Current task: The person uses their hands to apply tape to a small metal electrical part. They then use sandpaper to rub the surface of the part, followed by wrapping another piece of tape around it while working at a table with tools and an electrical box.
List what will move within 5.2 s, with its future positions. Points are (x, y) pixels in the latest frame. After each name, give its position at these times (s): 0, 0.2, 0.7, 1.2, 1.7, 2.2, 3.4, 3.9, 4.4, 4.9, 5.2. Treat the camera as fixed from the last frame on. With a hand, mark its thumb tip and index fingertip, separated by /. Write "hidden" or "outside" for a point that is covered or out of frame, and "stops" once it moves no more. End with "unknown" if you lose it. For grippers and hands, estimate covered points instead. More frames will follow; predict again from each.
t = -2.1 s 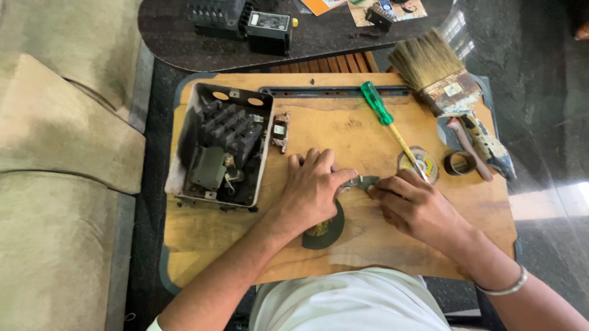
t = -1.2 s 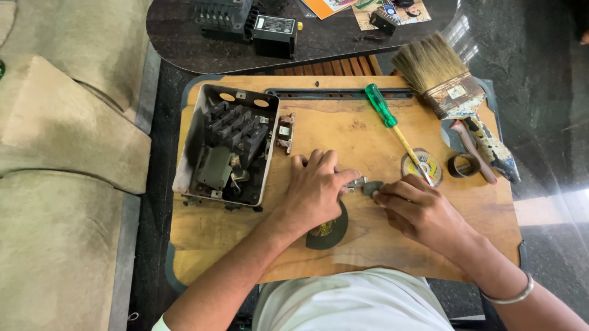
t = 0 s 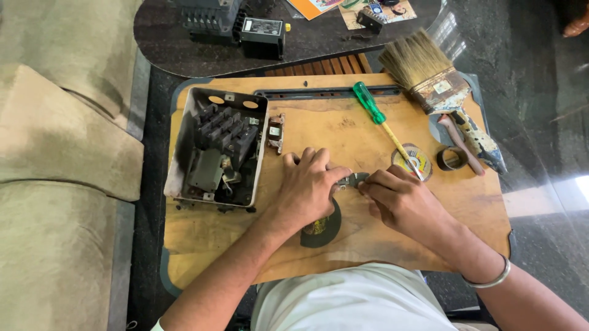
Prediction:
right hand: (373, 205)/(362, 190) (377, 207)/(364, 196) (373, 210)/(364, 194) (378, 208)/(366, 198) (371, 208)/(360, 192) (376, 212)/(366, 199) (388, 207)/(367, 189) (374, 209)/(362, 192) (370, 207)/(360, 190) (376, 215)/(361, 193) (374, 213)/(358, 191)

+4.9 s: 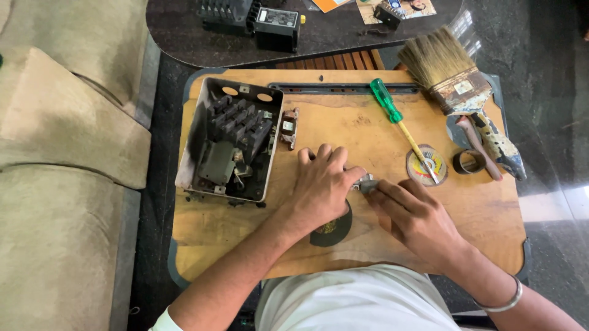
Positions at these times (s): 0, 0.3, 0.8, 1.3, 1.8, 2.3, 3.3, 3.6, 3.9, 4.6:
small dark piece of sandpaper: (369, 187) (367, 183) (367, 184) (368, 178) (373, 176) (372, 175) (371, 179) (370, 173) (369, 173) (369, 182)
left hand: (343, 185)/(358, 178) (341, 187)/(359, 177) (340, 185)/(357, 176) (341, 186)/(357, 175) (339, 187)/(354, 174) (344, 186)/(343, 177) (336, 186)/(346, 173) (338, 194)/(349, 171) (338, 192)/(349, 173) (335, 186)/(344, 173)
right hand: (384, 215)/(370, 192) (382, 212)/(368, 190) (384, 213)/(367, 190) (383, 209)/(368, 188) (388, 205)/(374, 187) (388, 207)/(372, 185) (379, 203)/(370, 186) (381, 203)/(371, 180) (381, 203)/(371, 181) (389, 210)/(374, 187)

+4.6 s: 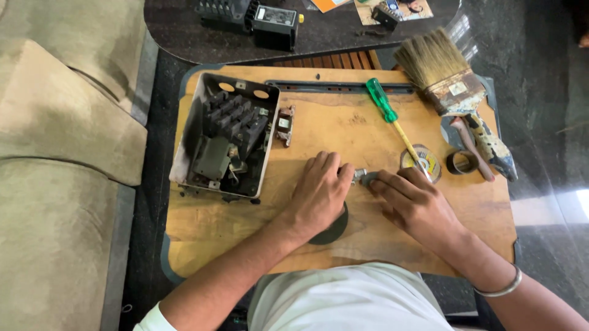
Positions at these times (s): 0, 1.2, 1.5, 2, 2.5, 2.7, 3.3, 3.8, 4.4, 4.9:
right hand: (389, 207)/(374, 184) (385, 203)/(372, 179) (388, 207)/(378, 181) (392, 208)/(378, 178) (402, 211)/(375, 187) (392, 211)/(375, 187) (384, 210)/(373, 184) (386, 208)/(376, 183) (403, 204)/(382, 185) (403, 199)/(381, 182)

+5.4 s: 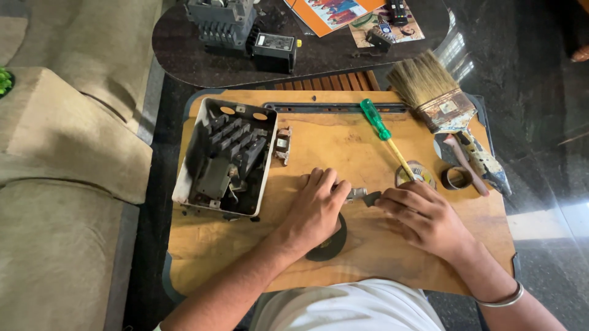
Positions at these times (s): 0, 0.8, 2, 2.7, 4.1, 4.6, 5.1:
small metal electrical contact part: (355, 193) (351, 184) (344, 186) stops
small dark piece of sandpaper: (373, 199) (388, 193) (352, 181) (353, 185) (355, 188) (349, 179) (354, 186)
right hand: (386, 223)/(381, 204) (401, 194)/(397, 184) (355, 174)/(360, 170) (361, 182)/(366, 175) (363, 180)/(368, 175) (357, 173)/(364, 169) (362, 186)/(368, 179)

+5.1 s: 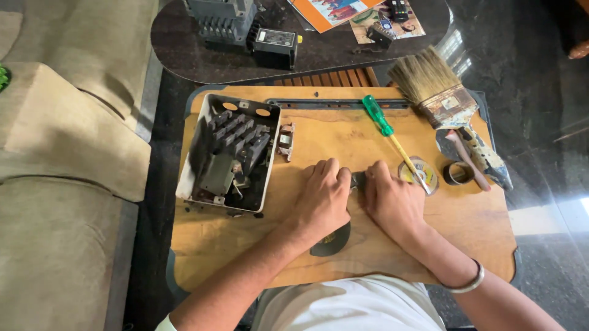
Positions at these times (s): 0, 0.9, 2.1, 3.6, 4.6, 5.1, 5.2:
right hand: (368, 180)/(374, 174) (362, 169)/(373, 171) (367, 164)/(373, 165) (374, 188)/(372, 167) (363, 190)/(359, 179) (371, 189)/(365, 177) (373, 191)/(366, 179)

